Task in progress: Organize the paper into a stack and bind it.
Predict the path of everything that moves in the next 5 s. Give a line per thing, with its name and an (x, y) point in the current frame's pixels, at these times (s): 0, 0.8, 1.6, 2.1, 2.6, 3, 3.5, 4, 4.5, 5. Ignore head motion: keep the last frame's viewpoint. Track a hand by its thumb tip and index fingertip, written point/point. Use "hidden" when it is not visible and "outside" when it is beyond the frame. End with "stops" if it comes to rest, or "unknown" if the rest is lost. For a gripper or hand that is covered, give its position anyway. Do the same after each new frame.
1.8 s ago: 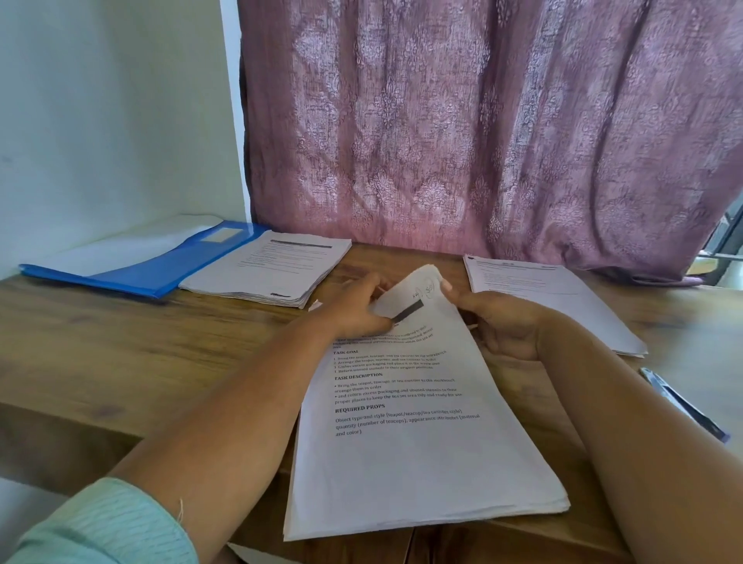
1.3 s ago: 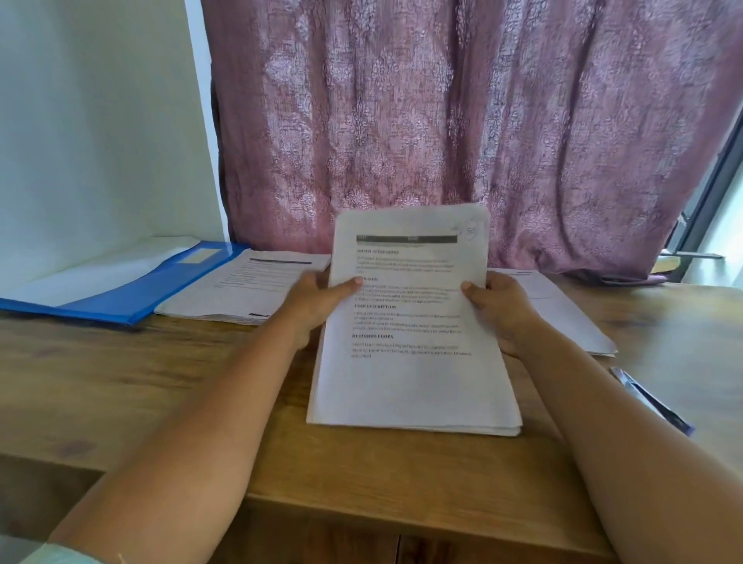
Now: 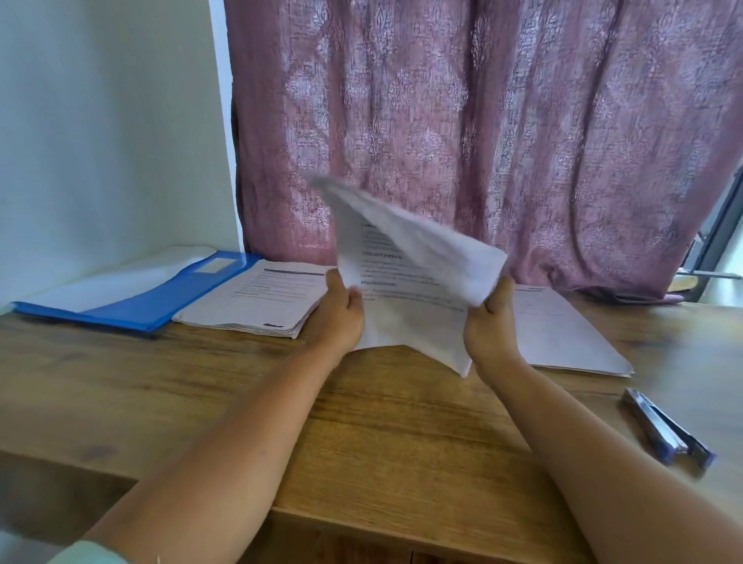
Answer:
paper stack with dark header bar: (409, 279) (448, 302) (419, 296) (458, 328) (468, 331) (481, 340) (448, 356) (424, 457) (471, 297) (480, 300)
left hand: (355, 283)/(348, 267) (356, 306)/(362, 300) (342, 284)/(346, 272) (346, 307)/(327, 283) (346, 367)/(339, 356) (345, 368)/(342, 360) (316, 386)/(294, 384) (447, 321)/(441, 324) (379, 167)/(392, 176) (374, 233)/(390, 253)
right hand: (477, 283)/(482, 276) (504, 280)/(498, 277) (495, 306)/(492, 299) (552, 327)/(572, 305) (549, 371)/(542, 370) (562, 384)/(561, 383) (572, 387)/(551, 366) (538, 426)/(512, 410) (550, 234)/(550, 231) (545, 248)/(542, 265)

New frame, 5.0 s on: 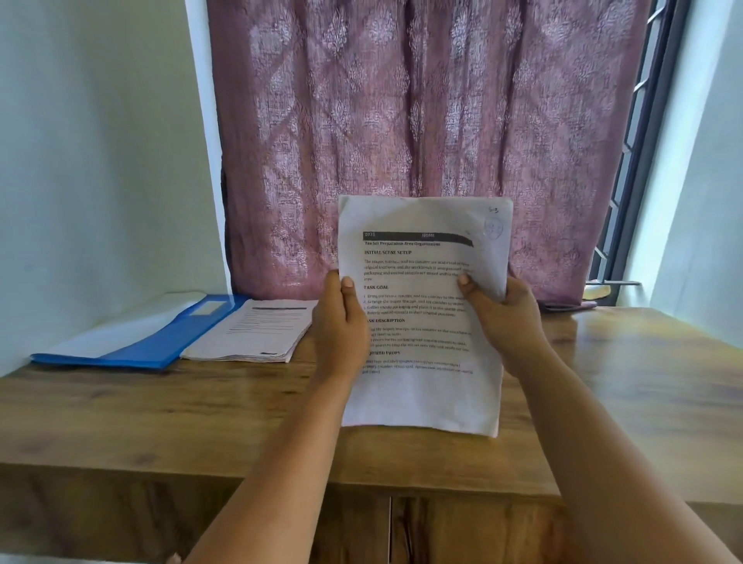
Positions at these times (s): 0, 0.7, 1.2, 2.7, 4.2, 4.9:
paper stack with dark header bar: (420, 314) (427, 407) (432, 419) stops
blue and silver stapler: (567, 399) (567, 399) (567, 399) (567, 399) (468, 317) (422, 305)
left hand: (346, 276)/(359, 288) (356, 364)/(370, 368) (367, 335)/(365, 342) (355, 328)/(357, 330) (377, 330)/(376, 334) (382, 329)/(383, 327)
right hand: (458, 277)/(461, 287) (474, 341)/(475, 345) (474, 356)/(476, 356) (475, 353)/(470, 358) (464, 322)/(471, 316) (425, 315)/(427, 301)

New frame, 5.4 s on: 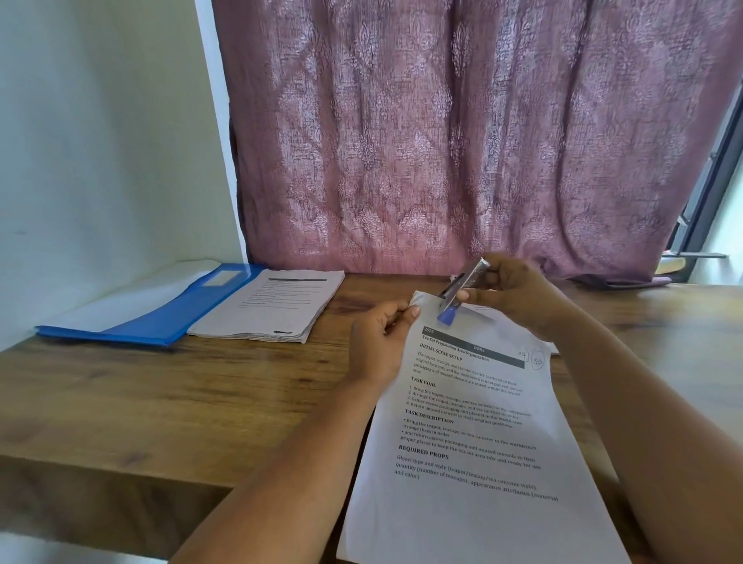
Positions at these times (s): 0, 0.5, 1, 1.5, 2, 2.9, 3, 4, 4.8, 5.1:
paper stack with dark header bar: (474, 424) (474, 426) (472, 423) (480, 433) (476, 440) (415, 308) (404, 289) (392, 306) (398, 304) (398, 304)
blue and silver stapler: (462, 290) (445, 297) (442, 293) (485, 275) (649, 417) (640, 407) stops
left hand: (414, 309)/(419, 306) (415, 308)/(413, 306) (437, 316)/(428, 326) (430, 333)/(423, 332) (425, 339)/(419, 336) (370, 308)/(375, 308) (364, 322)/(364, 311) (353, 323)/(340, 303) (509, 329)/(470, 297) (509, 338)/(476, 305)
right hand: (457, 301)/(461, 285) (438, 304)/(441, 297) (430, 306)/(437, 300) (476, 270)/(474, 275) (617, 401)/(641, 438) (476, 329)/(469, 327) (459, 313)/(452, 310) (429, 321)/(438, 315) (579, 336)/(612, 330) (584, 346)/(614, 330)

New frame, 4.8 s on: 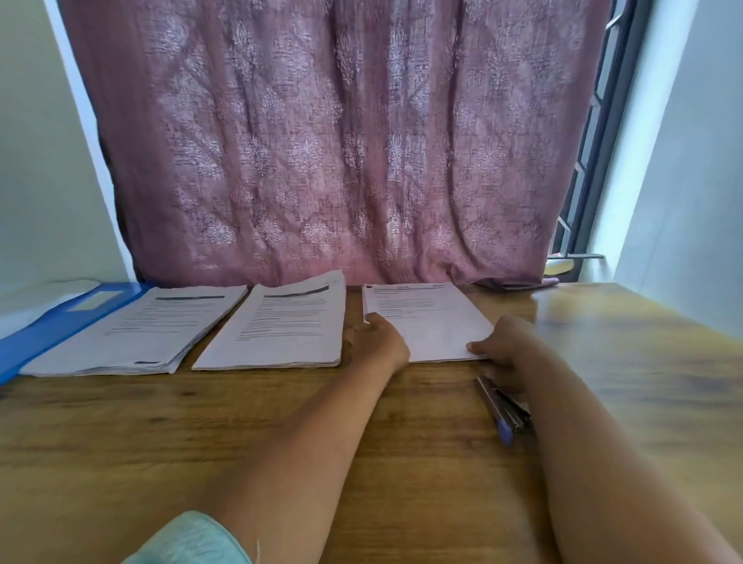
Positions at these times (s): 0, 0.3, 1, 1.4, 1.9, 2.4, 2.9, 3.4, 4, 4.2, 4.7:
paper stack with large circled 1: (425, 320) (428, 325) (373, 269) (253, 458) (259, 474) (235, 497) (259, 475) (248, 474) (244, 473) (248, 466) (232, 476)
left hand: (401, 339)/(364, 308) (401, 348)/(372, 316) (326, 303)/(319, 284) (229, 498)/(242, 440) (294, 430)/(303, 411) (294, 384)/(301, 421) (263, 422)/(252, 393) (265, 425)/(256, 365) (270, 428)/(193, 355) (273, 423)/(275, 392) (259, 424)/(208, 353)
right hand: (468, 341)/(500, 332) (473, 351)/(502, 333) (437, 316)/(441, 282) (370, 449)/(373, 400) (371, 454)/(394, 427) (355, 431)/(354, 428) (389, 440)/(409, 433) (390, 431)/(395, 427) (375, 447)/(396, 423) (383, 431)/(389, 427) (377, 408)/(386, 416)

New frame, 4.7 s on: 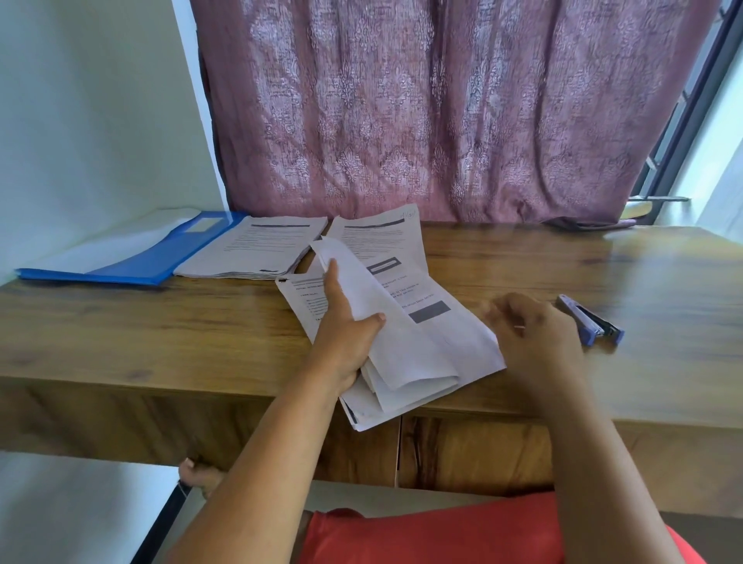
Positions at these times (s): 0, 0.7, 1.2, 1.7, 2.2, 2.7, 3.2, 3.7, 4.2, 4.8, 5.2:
paper stack with large circled 1: (389, 334) (380, 331) (391, 330) (371, 327) (424, 315) (439, 208) (452, 229) (442, 259) (414, 248) (453, 204) (444, 213)
left hand: (382, 313)/(339, 257) (375, 282)/(393, 295) (378, 310)/(388, 280) (378, 293)/(347, 258) (343, 241)/(288, 211) (292, 198)/(308, 195) (336, 270)/(328, 254) (310, 239)/(298, 232) (369, 260)/(362, 237) (385, 219)/(373, 184) (346, 247)/(356, 229)
right hand: (484, 304)/(486, 314) (427, 340)/(433, 338) (467, 355)/(492, 329) (391, 409)/(402, 312) (506, 289)/(505, 275) (593, 188)/(575, 198) (572, 248)/(566, 249) (543, 292)/(540, 271) (504, 294)/(585, 258) (533, 223)/(526, 233) (523, 245)/(507, 256)

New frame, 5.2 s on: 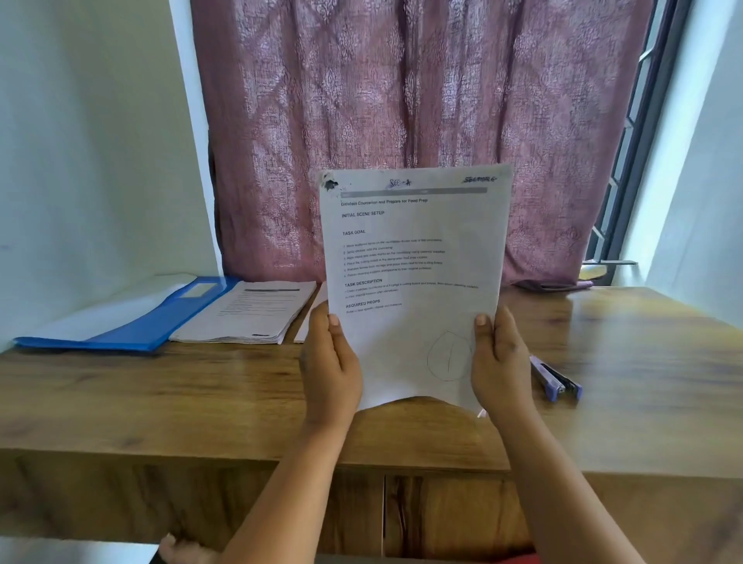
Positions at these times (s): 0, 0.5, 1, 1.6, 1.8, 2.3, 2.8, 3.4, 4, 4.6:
paper stack with large circled 1: (416, 288) (413, 289) (398, 323) (414, 357) (416, 367) (416, 399) (422, 400) (428, 401) (433, 408) (430, 409)
blue and silver stapler: (555, 380) (555, 380) (555, 380) (555, 380) (555, 380) (532, 370) (516, 363) (434, 282) (411, 292) (404, 297)
left hand: (333, 318)/(342, 302) (340, 338)/(350, 334) (331, 349)/(345, 348) (359, 366)/(367, 374) (355, 315)/(351, 323) (364, 331)/(365, 329) (367, 334)/(366, 330) (367, 332)/(372, 328) (372, 336)/(375, 332) (370, 335)/(375, 336)
right hand: (483, 314)/(470, 323) (475, 341)/(470, 339) (474, 346)/(479, 342) (480, 354)/(476, 366) (484, 358)/(477, 367) (523, 365)/(536, 354) (516, 357)/(527, 361) (445, 266)/(437, 277) (412, 279)/(410, 286) (399, 287)/(400, 287)

